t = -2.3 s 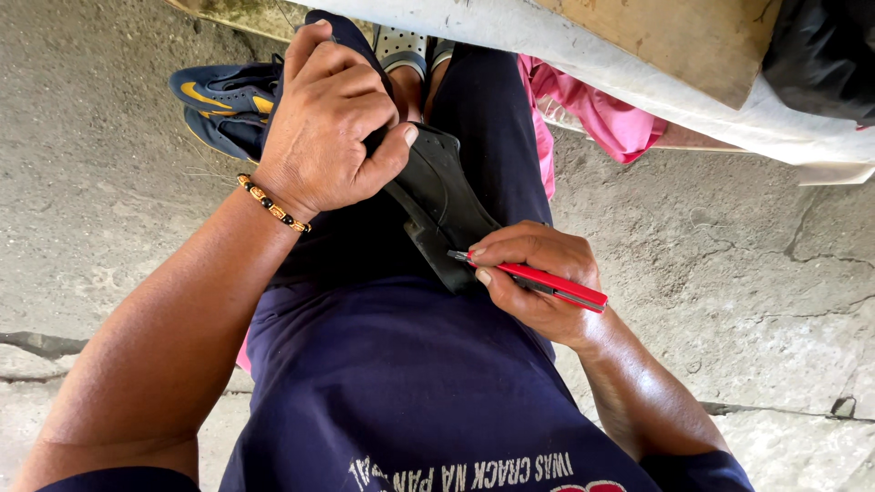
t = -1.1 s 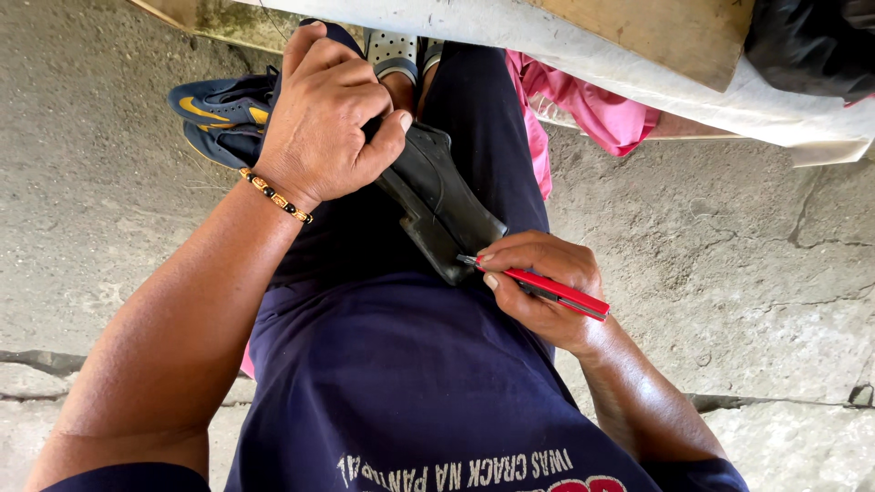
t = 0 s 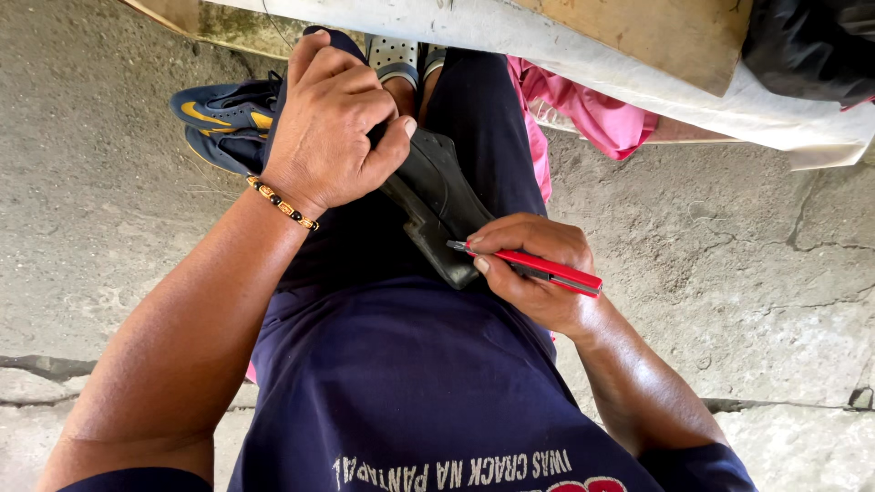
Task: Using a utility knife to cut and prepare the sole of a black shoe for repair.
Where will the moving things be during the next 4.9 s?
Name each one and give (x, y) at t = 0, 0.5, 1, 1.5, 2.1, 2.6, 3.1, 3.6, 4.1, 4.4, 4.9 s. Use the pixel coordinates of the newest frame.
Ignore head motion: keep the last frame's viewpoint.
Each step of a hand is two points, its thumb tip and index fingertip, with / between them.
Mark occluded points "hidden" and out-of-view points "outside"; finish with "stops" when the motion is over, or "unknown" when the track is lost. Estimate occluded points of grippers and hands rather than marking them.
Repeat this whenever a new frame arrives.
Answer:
black leather shoe: (425, 186) (430, 188) (504, 186) (522, 128) (485, 149) (492, 151) (478, 155) (467, 156) stops
red utility knife: (530, 267) (549, 286) (646, 173) (772, 86) (678, 137) (695, 149) (670, 163) (645, 184) (675, 175) (679, 151) (662, 146)
left hand: (407, 117)/(373, 132) (408, 118)/(375, 135) (458, 180)/(421, 182) (550, 174)/(534, 159) (492, 83)/(522, 65) (486, 110)/(522, 92) (474, 121)/(501, 110) (458, 114)/(476, 112) (464, 116)/(479, 112) (460, 108)/(482, 99) (458, 109)/(481, 98)
right hand: (475, 255)/(478, 251) (495, 279)/(496, 273) (648, 144)/(632, 132) (805, 6)/outside (608, 93)/(614, 60) (611, 98)/(616, 77) (596, 116)/(600, 95) (576, 150)/(579, 134) (594, 145)/(591, 124) (600, 109)/(600, 87) (590, 106)/(594, 89)

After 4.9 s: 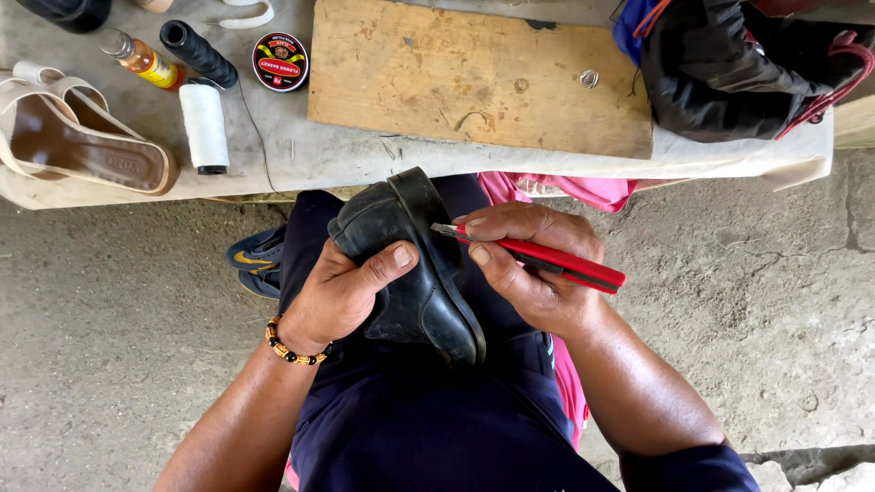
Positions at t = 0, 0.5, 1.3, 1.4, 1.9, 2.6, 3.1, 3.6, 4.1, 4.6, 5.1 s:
black leather shoe: (417, 276) (419, 278) (416, 260) (413, 246) (400, 214) (400, 211) (399, 207) (401, 213) (401, 216) (399, 213) (404, 221)
red utility knife: (533, 256) (542, 280) (537, 216) (511, 193) (459, 144) (459, 148) (466, 156) (474, 167) (485, 181) (488, 157) (488, 171)
left hand: (403, 248)/(418, 237) (407, 252)/(417, 243) (397, 209)/(406, 201) (397, 186)/(405, 179) (383, 155)/(389, 154) (384, 157)/(391, 156) (388, 152)/(394, 152) (385, 158)/(391, 158) (387, 157)/(390, 157) (384, 154)/(330, 176) (363, 137)/(361, 133)
right hand: (472, 241)/(473, 229) (485, 271)/(484, 259) (488, 204)/(482, 190) (469, 183)/(467, 174) (417, 138)/(420, 129) (421, 139)/(419, 133) (427, 149)/(423, 141) (433, 161)/(430, 153) (442, 179)/(441, 172) (464, 138)/(456, 140) (466, 154)/(453, 151)

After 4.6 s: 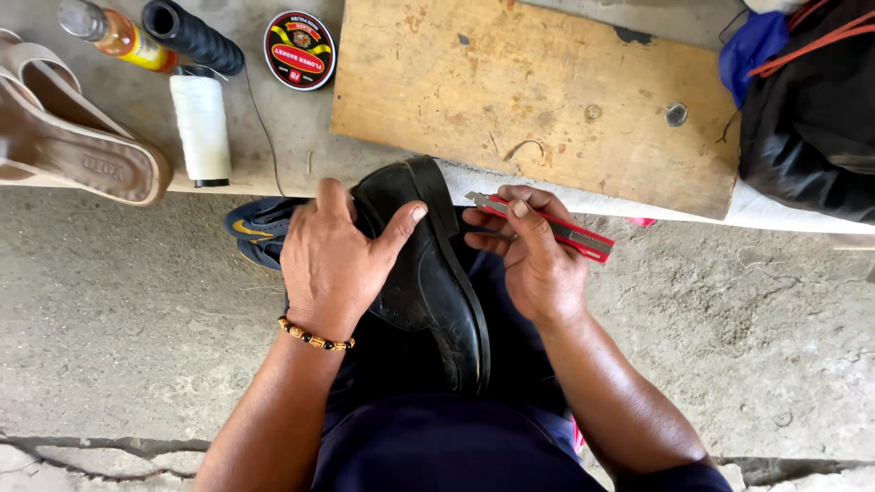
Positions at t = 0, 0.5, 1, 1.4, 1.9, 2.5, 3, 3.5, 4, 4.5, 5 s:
black leather shoe: (427, 273) (429, 274) (428, 271) (424, 272) (423, 274) (437, 290) (458, 370) (442, 397) (449, 439) (446, 453) (450, 473)
red utility knife: (543, 225) (538, 236) (538, 226) (509, 205) (547, 224) (575, 231) (564, 306) (618, 387) (671, 448) outside outside
left hand: (417, 204)/(349, 217) (393, 175)/(389, 159) (409, 180)/(398, 153) (411, 179)/(398, 151) (410, 177)/(406, 149) (422, 239)/(423, 150) (455, 322)/(449, 243) (436, 351)/(430, 274) (461, 437)/(459, 344) (462, 462)/(459, 376) outside/(467, 401)
right hand: (518, 200)/(506, 193) (515, 213)/(498, 200) (508, 208)/(501, 192) (454, 192)/(462, 177) (505, 216)/(504, 206) (557, 220)/(537, 206) (504, 342)/(500, 276) (548, 409)/(552, 419) (598, 418)/(595, 386) (560, 481)/(544, 440) outside/(544, 464)

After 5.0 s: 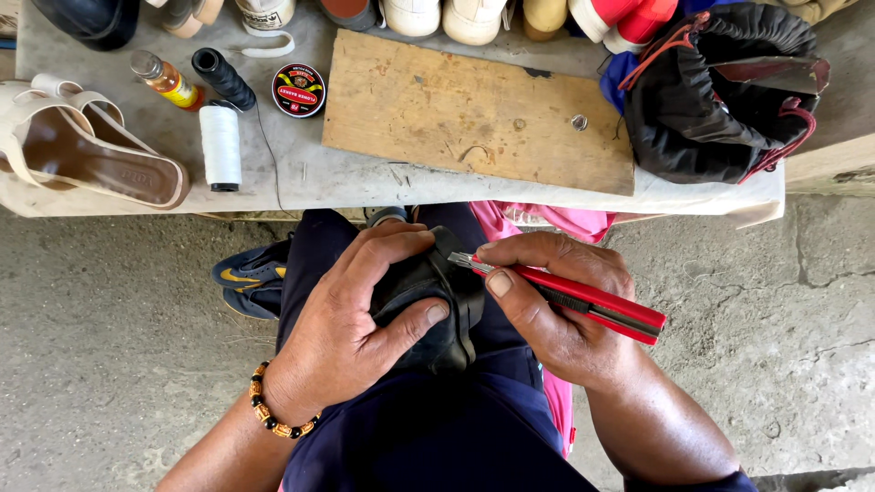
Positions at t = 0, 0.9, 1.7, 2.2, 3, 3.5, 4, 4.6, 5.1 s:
black leather shoe: (424, 294) (426, 293) (422, 288) (417, 289) (410, 287) (349, 304) (428, 299) (421, 306) (419, 305)
red utility knife: (563, 295) (560, 314) (551, 326) (538, 323) (565, 289) (527, 302) (523, 322) (511, 348) (507, 348)
left hand: (442, 309)/(430, 239) (444, 293)/(435, 238) (435, 281)/(428, 229) (425, 273)/(420, 221) (406, 281)/(408, 216) (300, 270)/(291, 249) (426, 353)/(403, 302) (441, 365)/(406, 311) (438, 365)/(407, 311)
right hand: (493, 271)/(484, 259) (497, 288)/(490, 271) (499, 302)/(493, 287) (495, 303)/(489, 289) (540, 282)/(528, 262) (513, 293)/(491, 277) (501, 312)/(487, 300) (468, 338)/(466, 326) (465, 334)/(462, 325)

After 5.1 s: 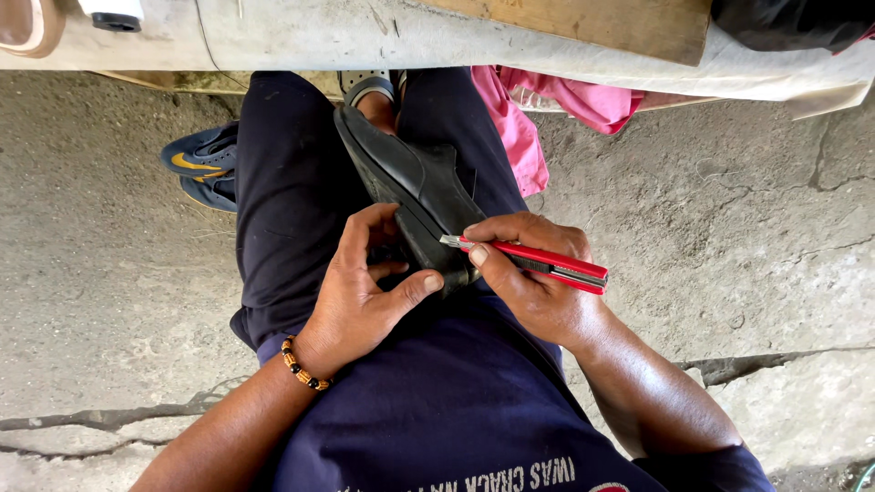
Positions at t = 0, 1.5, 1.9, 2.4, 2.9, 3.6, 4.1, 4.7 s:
black leather shoe: (416, 202) (429, 200) (430, 201) (417, 212) (424, 215) (416, 223) (416, 214) (415, 215)
red utility knife: (530, 261) (544, 289) (547, 306) (514, 227) (527, 264) (547, 248) (537, 264) (517, 273)
left hand: (440, 277)/(399, 210) (453, 277)/(419, 206) (448, 273)/(414, 202) (416, 230)/(391, 196) (421, 231)/(395, 196) (403, 234)/(384, 204) (414, 251)/(408, 212) (411, 267)/(409, 214)
right hand: (476, 242)/(472, 230) (494, 270)/(491, 257) (497, 293)/(493, 276) (463, 220)/(454, 208) (477, 246)/(473, 232) (498, 230)/(492, 216) (485, 251)/(481, 237) (465, 264)/(461, 249)

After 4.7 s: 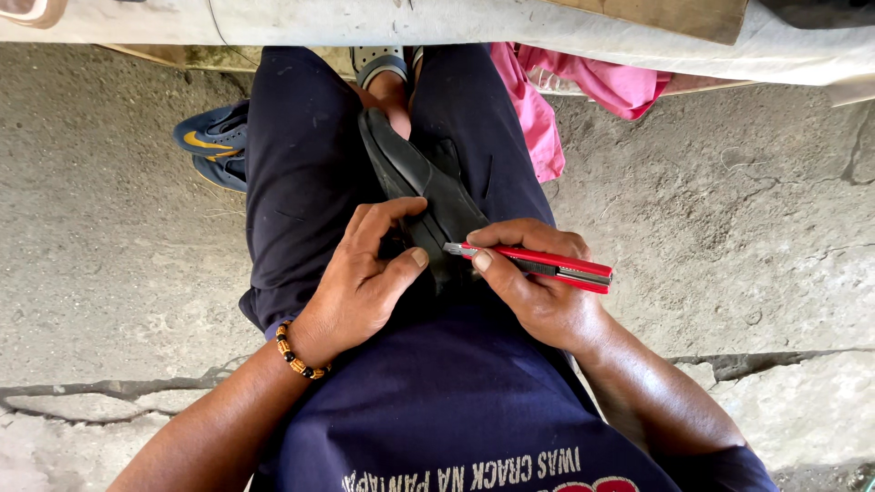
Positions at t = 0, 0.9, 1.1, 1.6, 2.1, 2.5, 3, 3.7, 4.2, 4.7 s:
black leather shoe: (429, 201) (435, 198) (430, 199) (429, 202) (424, 186) (328, 96) (368, 106) (377, 104) (424, 115) (439, 94)
red utility knife: (533, 264) (551, 298) (593, 275) (584, 258) (531, 230) (627, 198) (609, 196) (591, 173) (572, 107) (575, 113)
left hand: (424, 254)/(423, 200) (427, 249)/(425, 198) (452, 265)/(419, 195) (405, 219)/(389, 170) (412, 222)/(388, 152) (306, 117)/(261, 63) (241, 82)/(275, 66) (217, 76)/(252, 5) (389, 163)/(391, 120) (430, 107)/(433, 87)
right hand: (480, 253)/(476, 237) (496, 284)/(490, 272) (539, 252)/(530, 235) (526, 237)/(520, 218) (475, 215)/(471, 193) (592, 174)/(583, 158) (581, 169)/(570, 150) (606, 147)/(559, 123) (563, 71)/(554, 47) (560, 68)/(540, 52)

